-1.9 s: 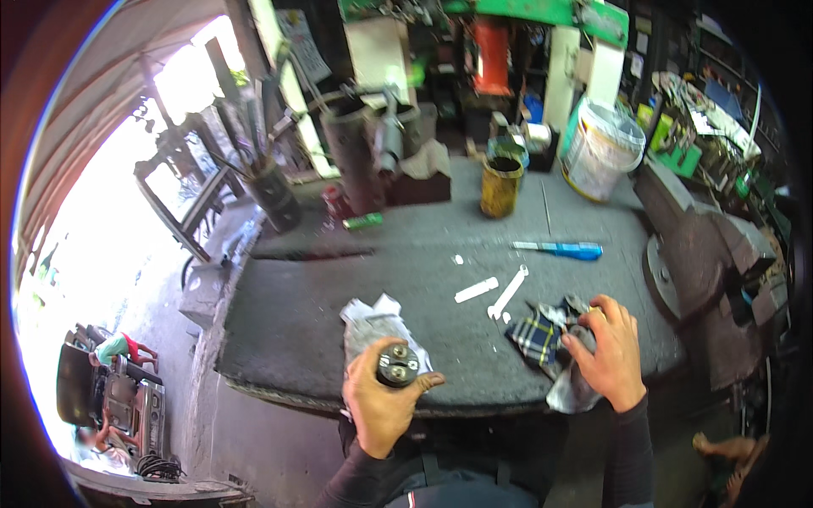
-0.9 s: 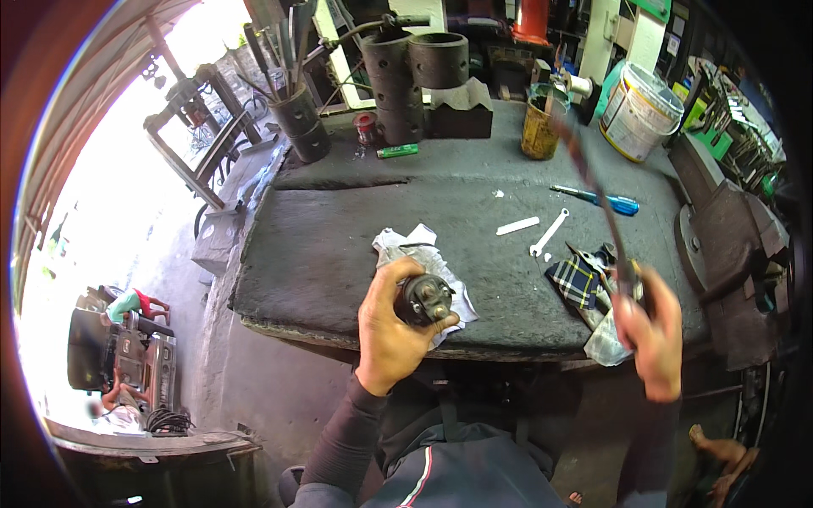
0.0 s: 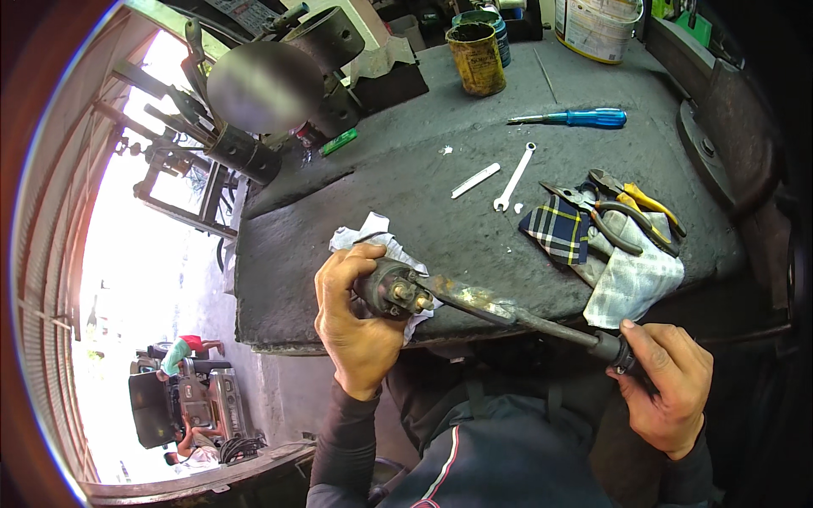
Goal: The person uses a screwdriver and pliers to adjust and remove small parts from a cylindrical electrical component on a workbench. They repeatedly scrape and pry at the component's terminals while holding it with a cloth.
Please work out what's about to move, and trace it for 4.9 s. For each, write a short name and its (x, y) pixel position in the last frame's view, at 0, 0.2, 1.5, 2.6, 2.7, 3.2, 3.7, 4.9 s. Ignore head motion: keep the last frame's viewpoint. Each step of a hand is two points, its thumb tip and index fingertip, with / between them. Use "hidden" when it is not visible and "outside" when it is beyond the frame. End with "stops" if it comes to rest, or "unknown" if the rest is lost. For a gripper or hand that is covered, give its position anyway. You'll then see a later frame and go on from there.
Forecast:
cylindrical starter solenoid: (389, 291) (390, 293) (399, 325) (398, 324) (398, 324) (396, 323) stops
large soldering iron with dark handle: (540, 324) (540, 328) (522, 352) (518, 349) (518, 348) (517, 347) stops
left hand: (413, 295)/(370, 259) (412, 294)/(376, 265) (387, 338)/(377, 306) (393, 335)/(371, 304) (393, 335)/(371, 304) (390, 337)/(372, 307) (391, 333)/(370, 303) (389, 334)/(366, 301)
right hand: (617, 374)/(626, 324) (617, 378)/(626, 328) (608, 394)/(610, 346) (612, 392)/(609, 344) (613, 389)/(610, 344) (615, 382)/(611, 342) stops

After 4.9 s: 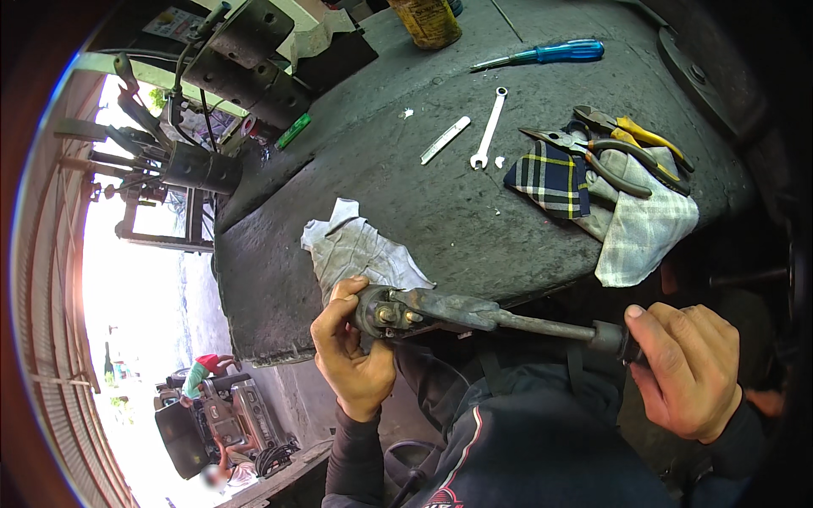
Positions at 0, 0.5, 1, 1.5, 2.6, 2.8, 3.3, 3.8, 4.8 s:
cylindrical starter solenoid: (382, 312) (379, 310) (372, 311) (375, 308) (340, 256) (352, 235) (329, 231) (366, 309) (357, 334)
large soldering iron with dark handle: (518, 321) (516, 321) (512, 323) (514, 319) (523, 233) (622, 145) (592, 166) (574, 173) (566, 127)
dirty grey-white rag: (357, 253) (357, 253) (357, 253) (357, 253) (376, 273) (383, 280) (382, 276) (349, 249) (349, 249)
left hand: (384, 326)/(349, 297) (387, 326)/(346, 296) (404, 324)/(337, 295) (397, 324)/(343, 293) (365, 278)/(315, 230) (365, 253)/(331, 215) (359, 255)/(313, 226) (410, 337)/(329, 277) (406, 370)/(331, 306)
right hand: (642, 350)/(636, 306) (638, 343)/(635, 304) (638, 343)/(632, 306) (639, 339)/(636, 304) (647, 288)/(645, 226) (700, 236)/(705, 176) (660, 263)/(673, 200) (613, 305)/(618, 246) (597, 292)/(592, 245)

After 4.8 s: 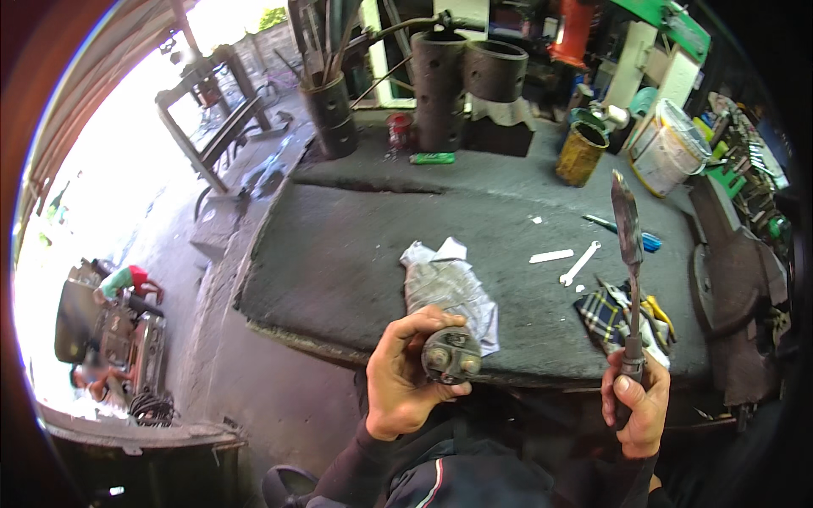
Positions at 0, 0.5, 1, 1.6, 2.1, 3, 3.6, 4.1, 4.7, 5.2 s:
cylindrical starter solenoid: (451, 356) (452, 311) (453, 314) (447, 301) (436, 309) (526, 352) (539, 351) (459, 307) (461, 303) (516, 307)
large soldering iron with dark handle: (634, 290) (648, 122) (641, 111) (503, 46) (491, 68) stops
thin metal rod: (612, 190) (612, 190) (612, 190) (612, 190) (612, 190) (695, 272) (638, 391) (663, 372) (655, 359) (661, 371)
dirty grey-white rag: (447, 287) (439, 281) (440, 283) (448, 282) (455, 296) (432, 307) (432, 307) (440, 284) (449, 278) (515, 330)
left hand: (479, 398)/(439, 323) (465, 327)/(440, 287) (475, 331)/(446, 291) (471, 319)/(440, 280) (460, 332)/(428, 286) (541, 375)/(528, 324) (546, 381)/(537, 333) (469, 336)/(457, 286) (467, 332)/(450, 281) (531, 340)/(501, 289)
right hand: (618, 380)/(613, 359) (691, 141)/(690, 127) (673, 126)/(673, 112) (460, 56)/(463, 65) (616, 191)/(618, 191) (697, 265)/(695, 258) (643, 396)/(643, 391) (662, 379)/(668, 367) (667, 367)/(664, 358) (682, 355)/(671, 347)

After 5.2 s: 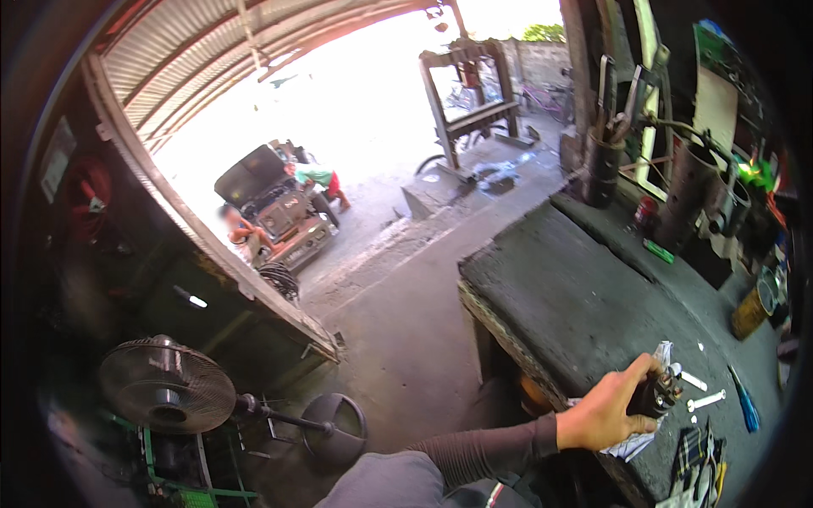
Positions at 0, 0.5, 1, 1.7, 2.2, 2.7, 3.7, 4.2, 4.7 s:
cylindrical starter solenoid: (656, 394) (640, 417) (631, 430) (636, 429) (635, 430) (630, 429) (635, 431) stops
thin metal rod: outside outside (670, 495) (663, 492) (692, 470) (677, 483) (676, 485) (711, 449) (717, 446)
dirty grey-white rag: (642, 413) (647, 385) stops
left hand: (647, 425)/(655, 374) (627, 440)/(653, 394) (618, 443)/(644, 404) (616, 441)/(650, 402) (616, 440)/(647, 401) (616, 441)/(644, 398) (617, 445)/(649, 402) (610, 436)/(652, 398) (617, 437)/(652, 399)

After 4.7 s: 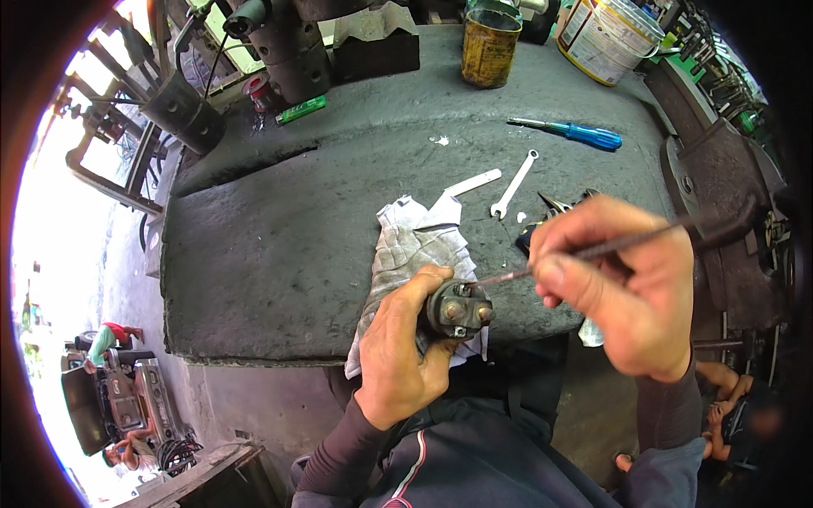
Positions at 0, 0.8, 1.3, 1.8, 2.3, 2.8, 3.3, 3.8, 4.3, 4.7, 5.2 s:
cylindrical starter solenoid: (456, 310) (440, 327) (440, 320) (438, 310) (450, 311) (451, 322) (431, 324) (447, 305) (481, 280) (478, 281) (452, 300)
thin metal rod: (603, 249) (608, 312) (644, 295) (654, 194) (664, 245) (641, 270) (638, 279) (529, 0) (540, 8) (523, 11) (605, 5)
left hand: (451, 333)/(437, 277) (445, 339)/(418, 291) (450, 341)/(416, 286) (452, 338)/(421, 278) (458, 338)/(424, 280) (460, 342)/(424, 293) (448, 349)/(410, 300) (464, 326)/(428, 276) (489, 314)/(459, 263) (486, 310)/(458, 259) (464, 322)/(436, 270)
right hand: (539, 273)/(546, 265) (555, 322)/(575, 299) (611, 299)/(623, 269) (650, 191)/(650, 178) (658, 245)/(658, 228) (632, 263)/(635, 243) (621, 263)/(621, 246) (505, 5)/(524, 8) (523, 30)/(534, 21) (515, 26)/(525, 16) outside/(585, 7)

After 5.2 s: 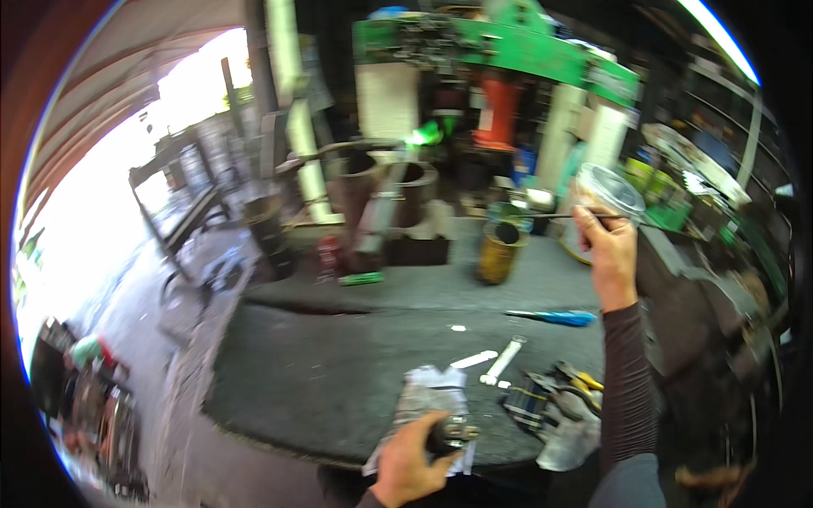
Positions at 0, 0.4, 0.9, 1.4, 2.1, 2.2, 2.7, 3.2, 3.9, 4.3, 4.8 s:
thin metal rod: (587, 216) (596, 355) (528, 430) (524, 432) (522, 423) (523, 426) (517, 445) (521, 426) (525, 424) (528, 431) (519, 449)
right hand: (576, 210)/(573, 219) (623, 352)/(609, 355) (548, 426)/(540, 423) (542, 428)/(537, 424) (540, 416)/(532, 418) (539, 421)/(534, 419) (531, 454)/(532, 441) (539, 428)/(533, 420) (540, 419)/(536, 415) (542, 436)/(539, 424) (527, 463)/(533, 450)

